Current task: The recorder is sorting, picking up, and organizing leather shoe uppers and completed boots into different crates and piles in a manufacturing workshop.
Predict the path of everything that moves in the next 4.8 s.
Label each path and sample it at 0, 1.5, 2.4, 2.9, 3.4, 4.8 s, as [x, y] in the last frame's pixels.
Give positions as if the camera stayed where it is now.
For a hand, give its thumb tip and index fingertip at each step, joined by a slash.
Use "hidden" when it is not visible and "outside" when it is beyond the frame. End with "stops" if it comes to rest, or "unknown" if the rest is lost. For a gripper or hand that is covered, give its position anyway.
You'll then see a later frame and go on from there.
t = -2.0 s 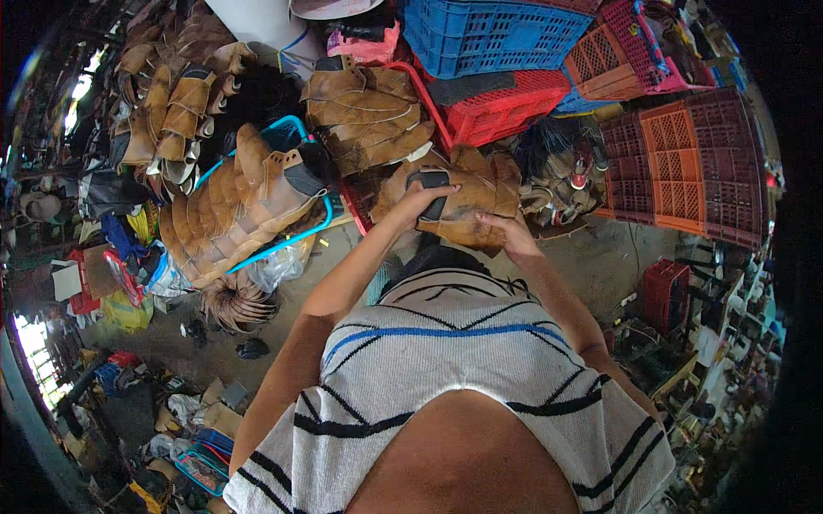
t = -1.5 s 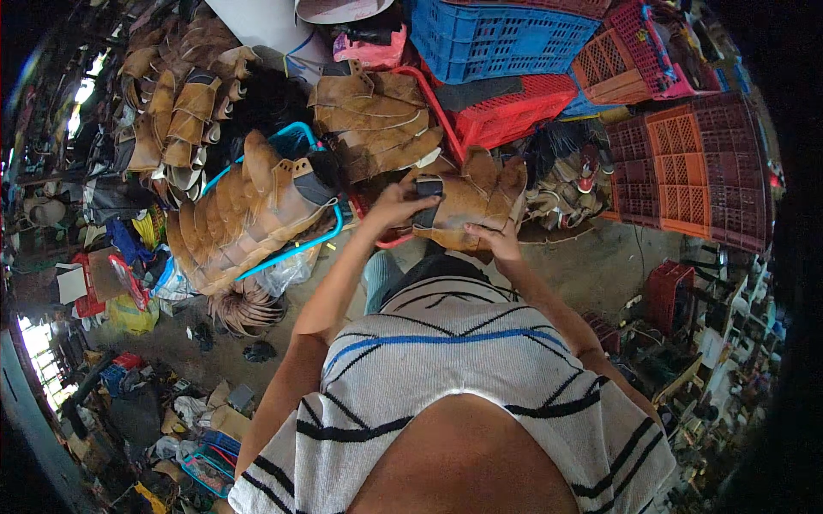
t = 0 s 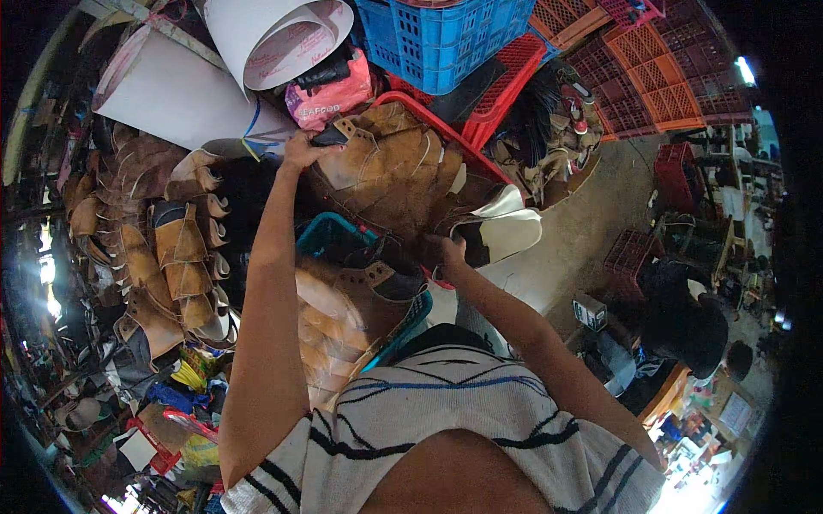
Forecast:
small bunch of tan leather boot uppers: [478, 229] [567, 210] [548, 183] [510, 207] [476, 208] [403, 275]
long stack of tan leather boot uppers: [386, 164] [391, 180] [348, 227] [334, 278] [346, 282] [344, 322]
left hand: [337, 151]/[322, 133] [286, 199]/[294, 165] [235, 293]/[227, 258] [253, 351]/[238, 329] [306, 371]/[291, 358] [299, 395]/[314, 342]
right hand: [430, 235]/[437, 233] [598, 213]/[579, 209] [579, 180]/[568, 188] [535, 193]/[510, 189] [487, 179]/[466, 184] [401, 268]/[383, 247]

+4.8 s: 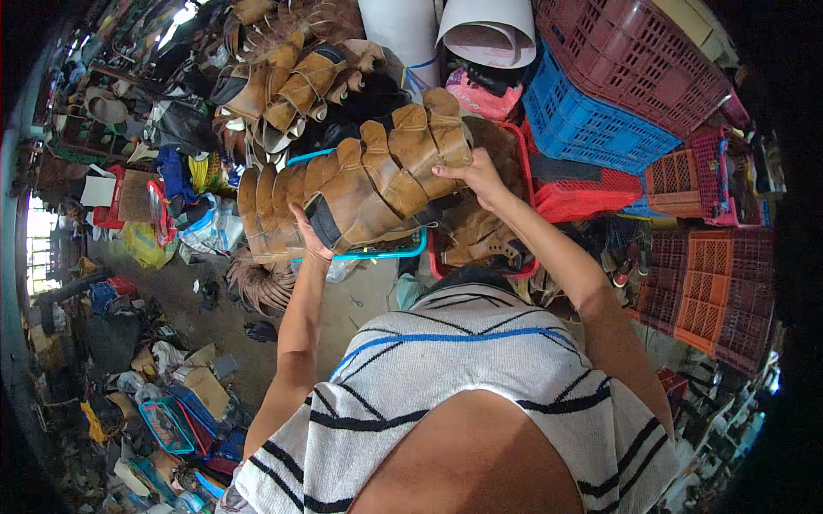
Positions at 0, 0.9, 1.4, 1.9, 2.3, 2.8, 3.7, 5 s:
small bunch of tan leather boot uppers: [447, 139] [506, 134] [467, 150] [368, 126] stops
long stack of tan leather boot uppers: [366, 190] [280, 229] [226, 215] [184, 205] hidden hidden [222, 208] [259, 213]
short stack of tan uppers with black collars: [251, 85] [251, 85] [251, 85] [253, 81] [241, 79] [169, 115] [228, 158] [281, 171]
left hand: [293, 200]/[336, 185] [213, 319]/[237, 263] unknown
right hand: [437, 173]/[438, 158] [539, 132]/[524, 127] [484, 136]/[503, 127] [245, 98]/[271, 115] [245, 88]/[257, 91] [178, 103]/[178, 99] [230, 152]/[230, 156] [290, 76]/[295, 72]

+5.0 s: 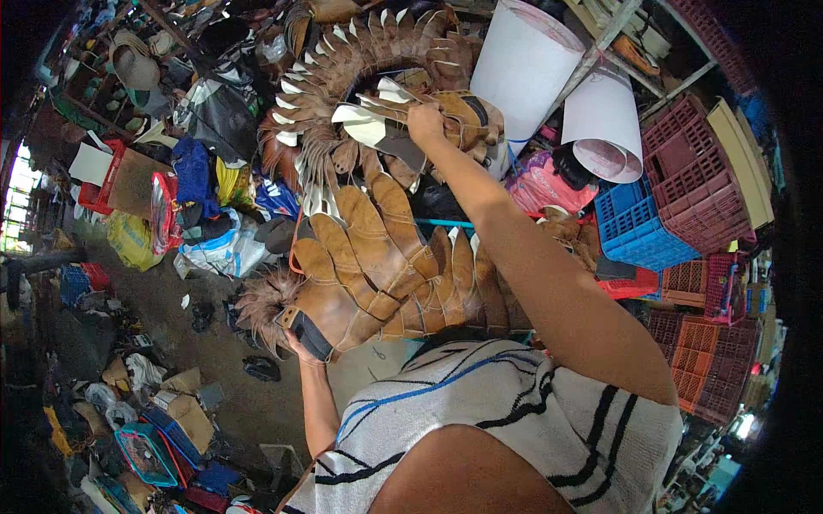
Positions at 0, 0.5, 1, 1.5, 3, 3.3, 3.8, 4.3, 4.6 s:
long stack of tan leather boot uppers: [347, 276] [345, 282] [345, 283] [346, 287] [343, 280] [341, 286] [382, 294] [373, 279] [372, 281]
nested stack of tan uppers with black collars: [431, 126] [434, 85] [518, 119] [462, 170] [466, 179] [487, 187] [530, 268] [521, 258] [529, 256]
left hand: [281, 328]/[302, 302] [282, 322]/[303, 298] [279, 321]/[302, 298] [283, 320]/[305, 298] [288, 316]/[300, 291] [280, 329]/[292, 294] [298, 321]/[313, 294] [301, 304]/[315, 288] [302, 301]/[318, 282]
right hand: [415, 118]/[420, 115] [474, 74]/[477, 72] [539, 123]/[534, 121] [501, 189]/[497, 185] [512, 183]/[502, 185] [532, 204]/[521, 205] [557, 271]/[548, 268] [563, 254]/[566, 241] [575, 259]/[563, 251]

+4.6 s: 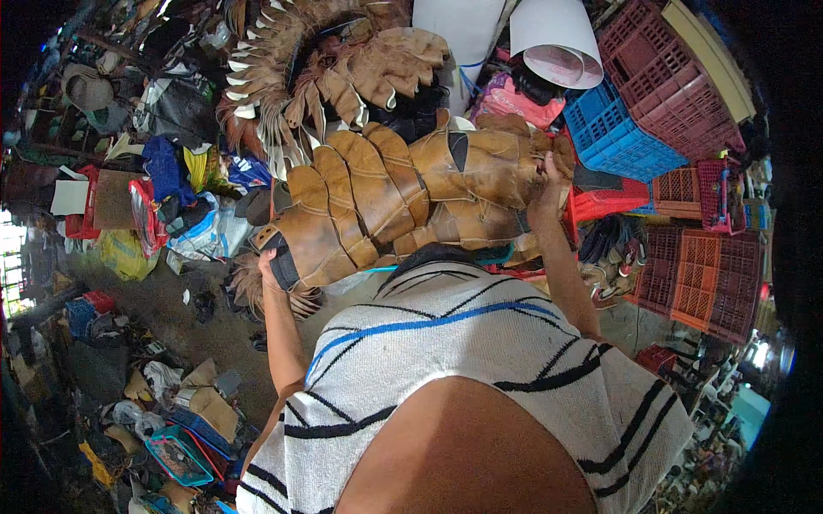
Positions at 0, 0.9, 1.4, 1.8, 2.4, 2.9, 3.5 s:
long stack of tan leather boot uppers: [337, 216] [342, 211] [343, 208] [349, 207] [360, 218] [359, 217] [356, 209]
nested stack of tan uppers with black collars: [495, 167] [490, 151] [484, 142] [485, 128] [500, 153] [499, 162] [489, 158]
left hand: [272, 247]/[286, 228] [246, 229]/[288, 219] [247, 236]/[288, 221] [247, 235]/[288, 216] [276, 241]/[294, 239] [277, 237]/[288, 235] [272, 227]/[289, 225]
right hand: [541, 160]/[529, 155] [492, 164]/[501, 143] [450, 173]/[462, 154] [476, 184]/[486, 177] [474, 222]/[481, 216] [529, 146]/[539, 141] [500, 184]/[493, 157]

